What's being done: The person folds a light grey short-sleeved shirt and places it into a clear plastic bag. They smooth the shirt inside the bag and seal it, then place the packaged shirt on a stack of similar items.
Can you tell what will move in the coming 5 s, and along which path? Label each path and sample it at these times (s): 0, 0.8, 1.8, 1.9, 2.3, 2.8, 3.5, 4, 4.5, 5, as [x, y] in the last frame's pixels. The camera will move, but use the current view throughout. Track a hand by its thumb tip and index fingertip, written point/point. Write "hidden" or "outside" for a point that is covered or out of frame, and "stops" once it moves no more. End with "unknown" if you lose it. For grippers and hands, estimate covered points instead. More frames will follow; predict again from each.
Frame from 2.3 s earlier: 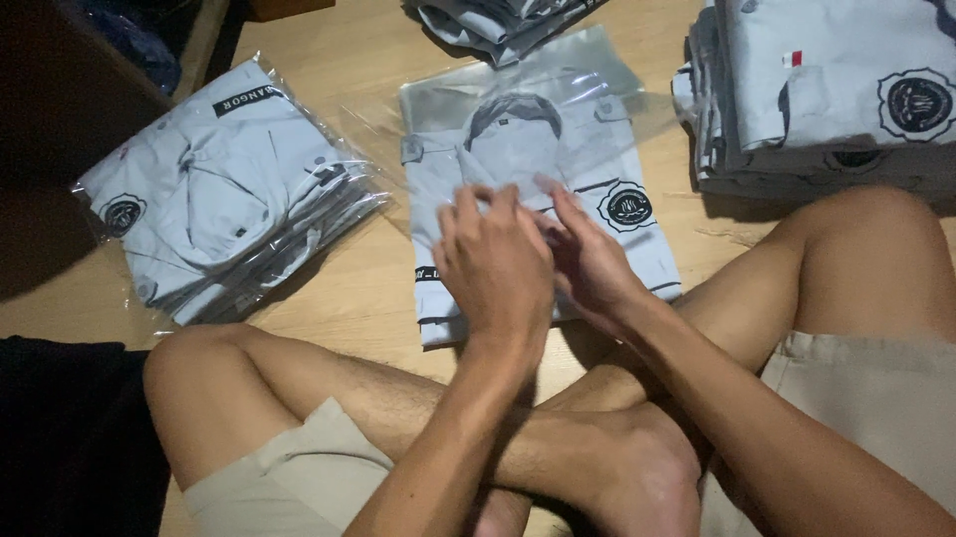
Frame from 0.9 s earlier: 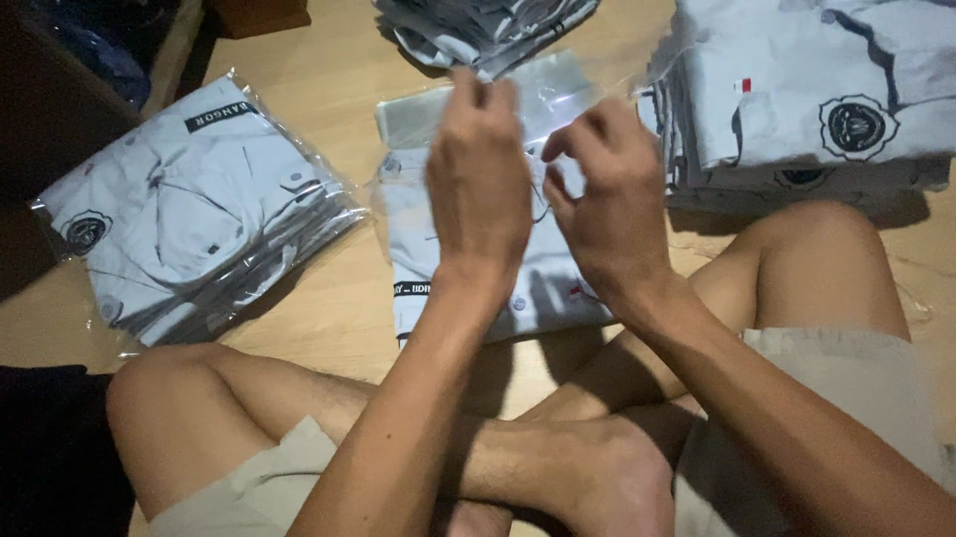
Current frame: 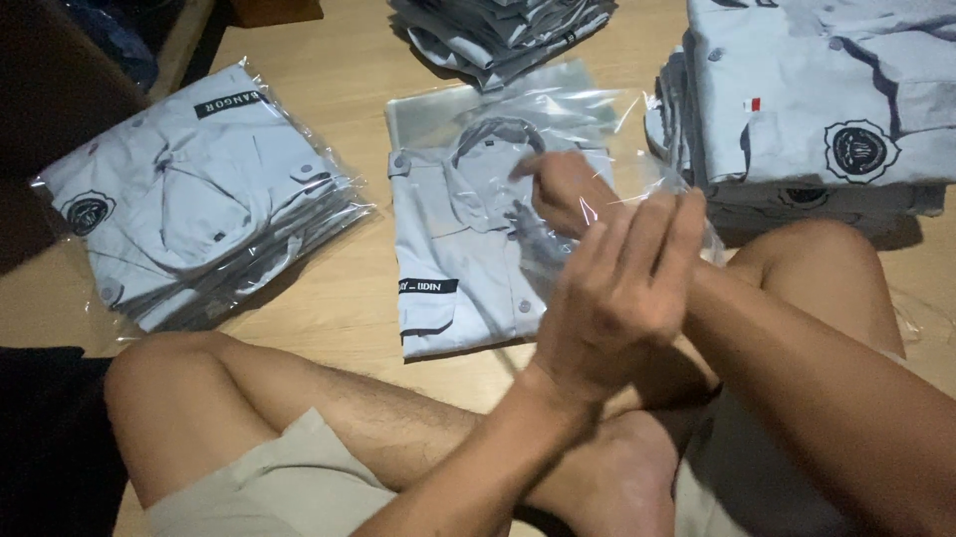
clear plastic bag: [590, 186] [550, 239] [573, 267] [562, 267] [557, 269] [506, 248] [387, 212] [342, 190] [347, 195] [354, 201]
left hand: [684, 240]/[694, 192] [649, 298]/[687, 234] [314, 195]/[398, 223] [379, 201]/[352, 195] [369, 184]/[377, 170] [343, 151]/[341, 146] [431, 265]/[383, 130] [356, 240]/[351, 207] [386, 286]/[354, 213] [418, 296]/[403, 299]
right hand: [546, 180]/[511, 183] [454, 244]/[466, 140] [429, 183]/[440, 123] [454, 236]/[454, 177] [440, 193]/[433, 185] [398, 216]/[417, 133] [378, 239]/[390, 168] [506, 265]/[494, 248] [609, 251]/[637, 231] [612, 234]/[636, 230]

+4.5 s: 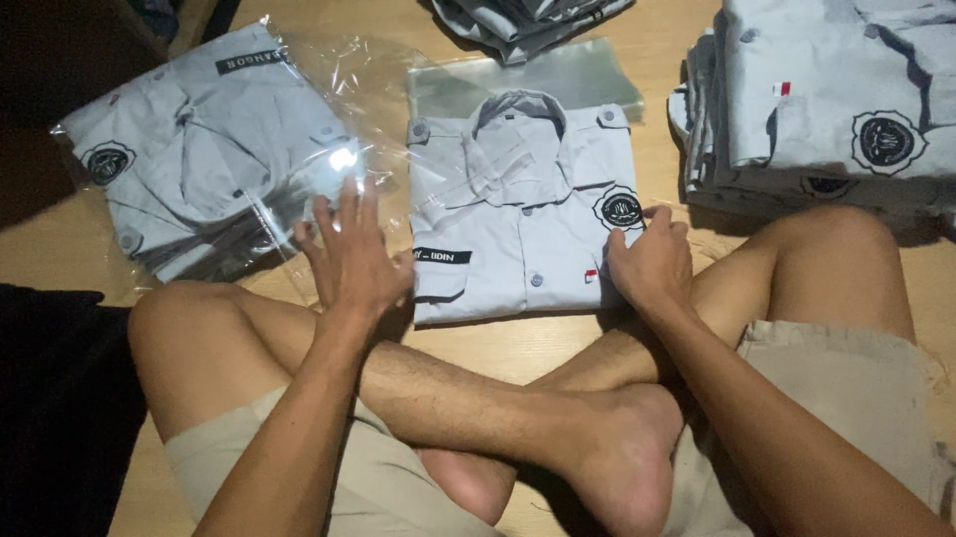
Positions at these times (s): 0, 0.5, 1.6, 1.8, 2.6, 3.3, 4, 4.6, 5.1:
light grey folded shirt: [523, 212] [521, 213] [520, 213] [520, 211] [517, 212] [533, 221] [548, 217] [611, 164] [643, 160]
clear plastic bag: [366, 161] [373, 167] [373, 167] [373, 167] [373, 167] [373, 167] [383, 138] [381, 113] [416, 101]
left hand: [399, 255]/[371, 181] [428, 270]/[413, 272] [423, 266]/[421, 290] [419, 281]/[413, 287] [444, 219]/[420, 230] [530, 210]/[533, 203] [453, 187]/[443, 154] [400, 147]/[394, 137] [455, 126]/[449, 119]
right hand: [622, 233]/[651, 214] [626, 217]/[650, 214] [633, 218]/[654, 212] [636, 219]/[656, 212] [583, 191]/[610, 201] [546, 173]/[549, 159] [535, 213]/[565, 196] [600, 173]/[604, 144] [639, 173]/[639, 147]

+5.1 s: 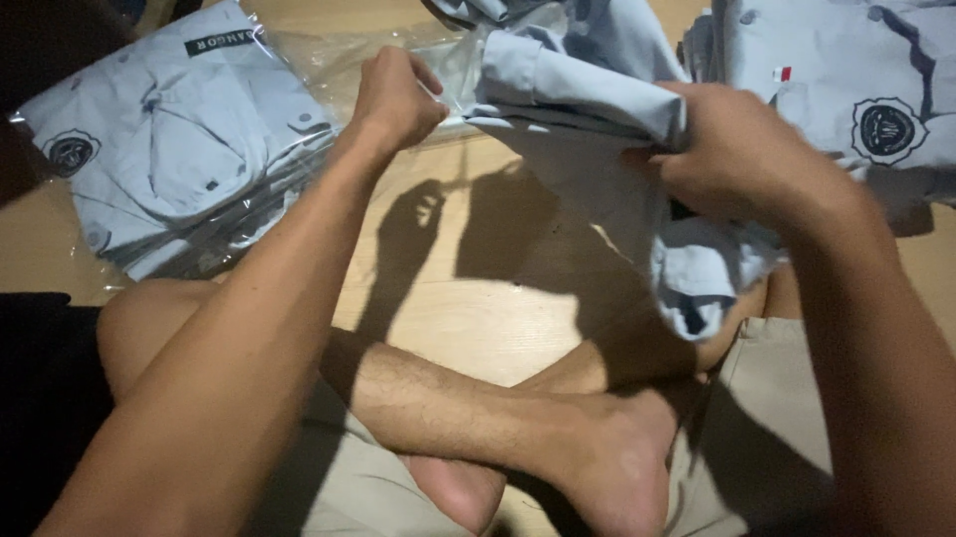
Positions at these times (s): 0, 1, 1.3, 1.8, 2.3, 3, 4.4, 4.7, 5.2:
light grey folded shirt: [642, 149] [648, 197] [635, 210] [622, 177] [646, 171] [679, 175] [607, 216] [570, 206] [562, 197]
clear plastic bag: [403, 82] [435, 93] [433, 92] [426, 119] [449, 106] [449, 104] [522, 107] [504, 92] [491, 113]
left hand: [445, 109]/[439, 102] [474, 55]/[480, 59] [476, 86]/[473, 99] [471, 97]/[478, 112] [461, 87]/[471, 92] [470, 89]/[461, 79] [563, 48]/[559, 55] [627, 104]/[654, 98] [195, 111]/[240, 128]
right hand: [638, 163]/[638, 134] [627, 210]/[618, 167] [676, 215]/[631, 213] [662, 190]/[639, 170] [662, 190]/[653, 163] [673, 165]/[684, 143] [590, 188]/[592, 174] [581, 191]/[581, 186] [563, 191]/[558, 159]

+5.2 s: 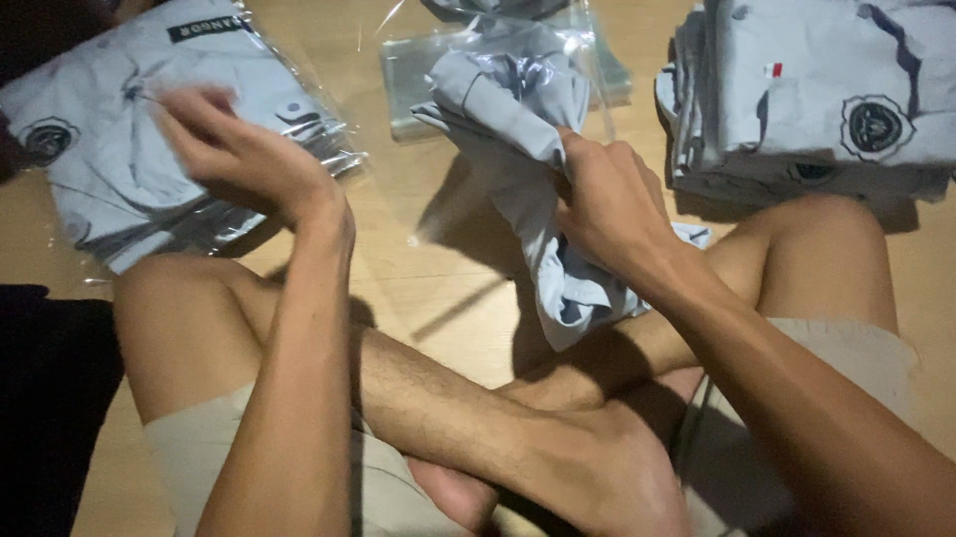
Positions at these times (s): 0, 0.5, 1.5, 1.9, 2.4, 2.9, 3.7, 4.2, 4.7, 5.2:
light grey folded shirt: [556, 191] [532, 177] [536, 209] [515, 205] [504, 153] [509, 155] [514, 163] [509, 182] [522, 188] [523, 188]
clear plastic bag: [485, 104] [476, 97] [481, 152] [481, 122] [476, 139] [513, 154] [501, 160] [508, 178] [521, 185] [522, 185]
left hand: [178, 98]/[226, 116] [459, 168]/[500, 185] [512, 87]/[518, 88] [530, 63]/[533, 82] [583, 182]/[616, 195] [434, 166]/[500, 160] [456, 195]/[471, 194] [435, 190]/[443, 199] [425, 194]/[437, 212] [407, 188]/[435, 221]
right hand: [557, 185]/[553, 153] [539, 157]/[531, 145] [542, 195]/[537, 192] [540, 170]/[535, 163] [515, 148]/[511, 134] [513, 128]/[511, 131] [494, 158]/[518, 121] [523, 159]/[529, 123] [565, 182]/[563, 148] [463, 219]/[473, 194]

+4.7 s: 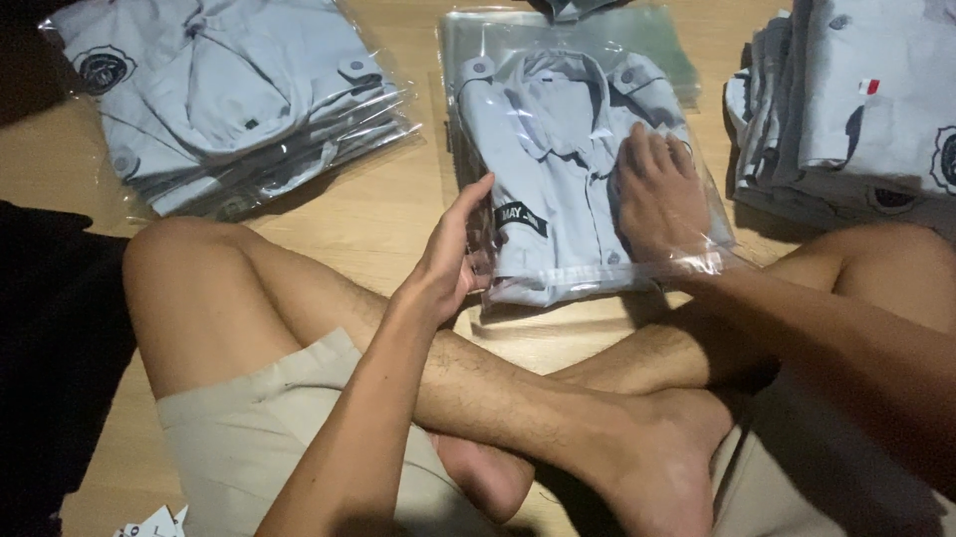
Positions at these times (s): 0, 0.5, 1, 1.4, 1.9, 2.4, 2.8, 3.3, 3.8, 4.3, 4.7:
light grey folded shirt: [580, 179] [588, 178] [586, 176] [592, 159] [587, 169] [585, 172] [581, 174] [581, 177] [578, 180] [589, 166] [576, 185]
left hand: [492, 171]/[490, 193] [470, 163]/[484, 202] [470, 174]/[480, 197] [482, 164]/[495, 170] [492, 177]/[488, 195] [482, 172]/[484, 194] [486, 170]/[490, 221] [461, 157]/[474, 178] [493, 195]/[456, 179] [487, 199]/[483, 173] [508, 199]/[477, 192]
right hand: [620, 179]/[622, 144] [525, 202]/[534, 178] [497, 288]/[514, 194] [544, 254]/[555, 158] [531, 280]/[526, 224] [510, 250]/[531, 162] [480, 258]/[482, 198] [477, 260]/[482, 221] [492, 237]/[512, 193] [535, 199]/[580, 156] [549, 193]/[560, 170]

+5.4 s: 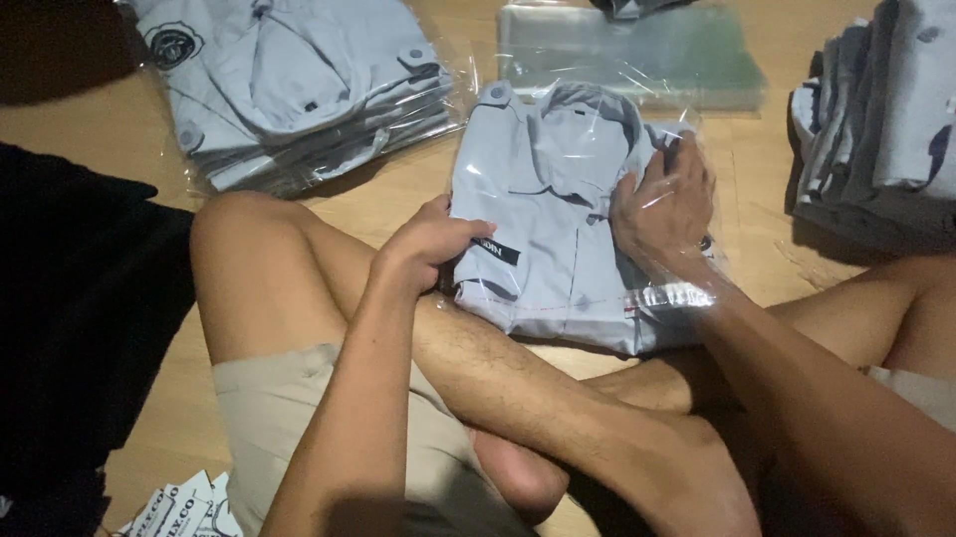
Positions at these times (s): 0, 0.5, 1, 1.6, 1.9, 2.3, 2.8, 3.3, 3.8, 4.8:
light grey folded shirt: [575, 221] [600, 210] [599, 217] [595, 218] [594, 215] [606, 203] [615, 197] [614, 184] [615, 187] [653, 111]
clear plastic bag: [575, 206] [601, 188] [599, 197] [594, 200] [593, 197] [607, 193] [616, 189] [614, 184] [615, 184] [653, 111]
left hand: [521, 230]/[474, 200] [519, 217]/[505, 197] [516, 171]/[507, 195] [505, 161]/[490, 200] [502, 152]/[488, 194] [525, 177]/[506, 178] [522, 185]/[503, 170] [554, 184]/[500, 183] [526, 200]/[484, 182] [555, 152]/[532, 61]
right hand: [628, 176]/[658, 155] [635, 163]/[676, 132] [503, 147]/[509, 106] [467, 167]/[474, 129] [463, 157]/[468, 127] [557, 214]/[605, 170] [583, 204]/[625, 165] [530, 225]/[571, 178] [746, 249]/[733, 311] [739, 181]/[772, 130]

